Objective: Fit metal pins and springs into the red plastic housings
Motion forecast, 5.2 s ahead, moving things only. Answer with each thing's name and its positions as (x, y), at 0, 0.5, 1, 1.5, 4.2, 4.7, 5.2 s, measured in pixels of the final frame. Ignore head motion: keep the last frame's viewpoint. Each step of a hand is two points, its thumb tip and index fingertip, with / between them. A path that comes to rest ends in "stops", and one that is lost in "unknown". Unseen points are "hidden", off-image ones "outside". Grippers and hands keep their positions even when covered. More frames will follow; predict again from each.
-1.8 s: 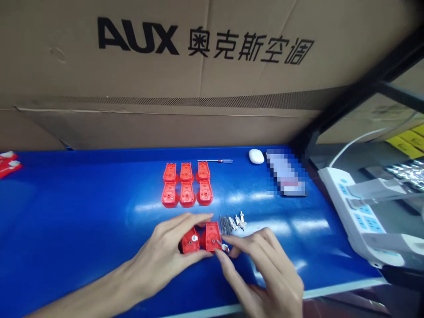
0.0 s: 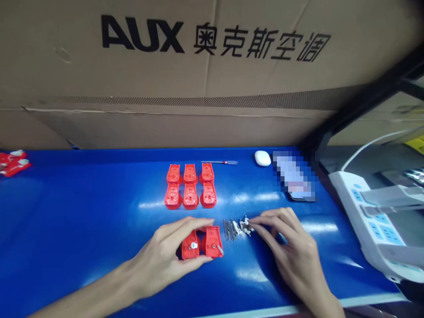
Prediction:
thin metal pin: (220, 249) (220, 249) (220, 249) (218, 249) hidden hidden (227, 279)
left hand: (207, 258)/(213, 223) (207, 259)/(213, 223) (207, 259)/(213, 223) (208, 260)/(214, 229) outside (212, 304)/(200, 289) (202, 301)/(203, 264)
right hand: (256, 227)/(251, 224) (253, 228)/(246, 225) (253, 235)/(246, 229) (226, 251)/(223, 252) unknown

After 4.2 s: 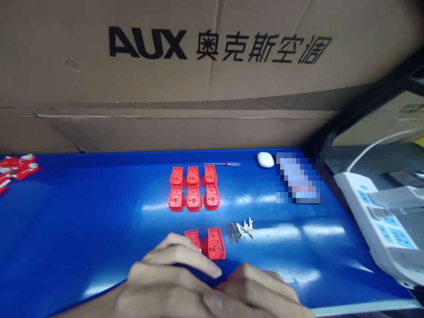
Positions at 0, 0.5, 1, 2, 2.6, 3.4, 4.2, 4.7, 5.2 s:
red plastic housing: (193, 239) (193, 239) (193, 239) (193, 239) (193, 246) (192, 250) stops
thin metal pin: hidden hidden (232, 280) (230, 231) hidden hidden hidden hidden hidden
small white plastic cap: (198, 249) (198, 249) (198, 249) (198, 249) (198, 249) (232, 235) (249, 227) hidden hidden
left hand: outside (218, 305)/(206, 290) (207, 302)/(208, 265) (194, 248)/(199, 223) (210, 267)/(213, 221) (211, 264)/(220, 229) stops

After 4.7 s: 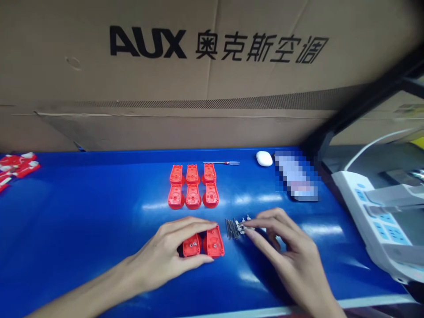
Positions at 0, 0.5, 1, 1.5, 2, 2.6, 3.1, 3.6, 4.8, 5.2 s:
left hand: (210, 260)/(218, 226) (210, 261)/(218, 227) (211, 262)/(216, 228) (211, 266)/(216, 226) (204, 256)/(214, 220) (199, 250)/(215, 227) (201, 258)/(209, 209) (201, 257)/(209, 210) (193, 252)/(209, 208) (193, 254)/(208, 208)
right hand: (249, 232)/(246, 227) (223, 249)/(215, 247) (247, 232)/(240, 227) (243, 228)/(234, 225) (230, 239)/(222, 230) (204, 246)/(195, 251) (246, 233)/(242, 227) (249, 240)/(242, 230) (196, 239)/(194, 247) (198, 246)/(197, 254)

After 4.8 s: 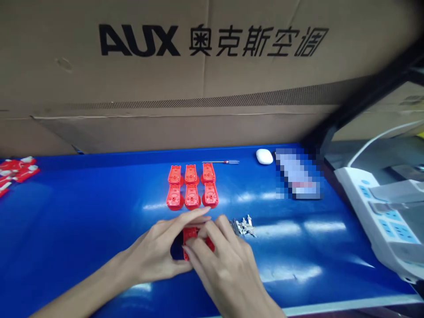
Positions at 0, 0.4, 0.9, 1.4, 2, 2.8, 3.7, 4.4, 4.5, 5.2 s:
red plastic housing: (210, 243) (210, 243) (210, 243) (210, 243) (210, 243) (210, 243) (236, 177) (224, 172) stops
red plastic housing: (190, 241) (191, 243) (191, 244) (192, 246) (192, 245) (192, 246) (194, 245) (197, 244) (198, 244) (202, 237)
left hand: (192, 255)/(207, 211) (192, 257)/(206, 210) (194, 258)/(207, 214) (200, 260)/(209, 215) (200, 262)/(209, 217) (199, 262)/(208, 221) (191, 254)/(200, 229) (192, 253)/(205, 227) (192, 252)/(204, 227) (194, 249)/(193, 209)
right hand: (195, 243)/(193, 251) (197, 249)/(196, 258) (200, 258)/(190, 259) (228, 256)/(217, 253) (253, 238)/(245, 234) (241, 238)/(237, 235) (237, 182)/(237, 171) (225, 181)/(222, 168) (228, 181)/(225, 166) (208, 263)/(200, 218)

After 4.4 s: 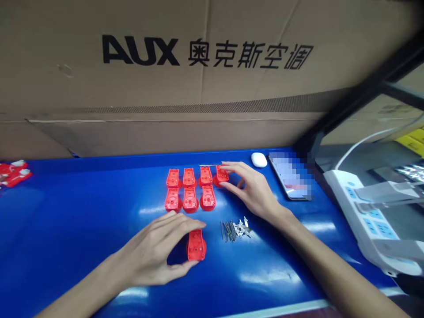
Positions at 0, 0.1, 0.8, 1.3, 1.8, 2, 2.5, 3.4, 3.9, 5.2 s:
red plastic housing: (196, 246) (197, 246) (201, 239) (222, 222) (236, 197) (229, 197) (226, 195) stops
red plastic housing: (172, 200) (172, 200) (172, 200) (172, 200) (172, 200) (172, 200) (173, 200) (173, 200) (173, 200) (166, 222)
red plastic housing: (173, 178) (173, 178) (173, 178) (173, 178) (173, 178) (173, 178) (173, 178) (173, 178) (173, 178) (157, 188)
left hand: (191, 255)/(204, 229) (191, 254)/(203, 229) (193, 251)/(193, 211) (189, 247)/(192, 209) (172, 208)/(169, 193) (171, 204)/(168, 191) (170, 200)/(171, 191) (172, 200)/(174, 184) (174, 200)/(175, 181) (161, 190)/(163, 185)
right hand: (223, 183)/(220, 171) (225, 184)/(223, 169) (208, 264)/(200, 220) (228, 237)/(221, 207) (240, 208)/(238, 190) (234, 207)/(232, 189) (231, 205)/(227, 187) (237, 199)/(231, 184) (240, 197)/(232, 185) (170, 250)/(159, 232)

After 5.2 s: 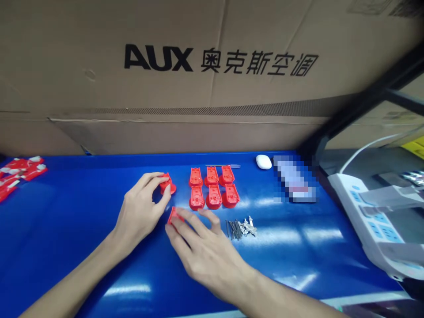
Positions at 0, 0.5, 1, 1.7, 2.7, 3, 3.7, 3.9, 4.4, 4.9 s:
red plastic housing: (175, 216) (207, 239) (217, 238) stops
red plastic housing: (167, 185) (181, 202) (195, 237) stops
thin metal pin: hidden hidden hidden hidden hidden hidden (230, 228) (221, 252) (218, 252) (216, 251)
left hand: (170, 187)/(171, 182) (184, 206)/(179, 202) (197, 247)/(204, 226) (201, 249)/(209, 223) (213, 262)/(214, 223) (211, 261)/(216, 223) (210, 264)/(212, 224) (211, 263)/(222, 250) (211, 257)/(207, 268) (205, 248)/(214, 250)
right hand: (179, 243)/(169, 226) (216, 258)/(206, 252) (224, 258)/(217, 240) (225, 250)/(218, 228) (259, 237)/(257, 222) (235, 237)/(231, 219) (236, 237)/(233, 218) (222, 269)/(222, 238) (217, 266)/(211, 260) (227, 258)/(221, 256)

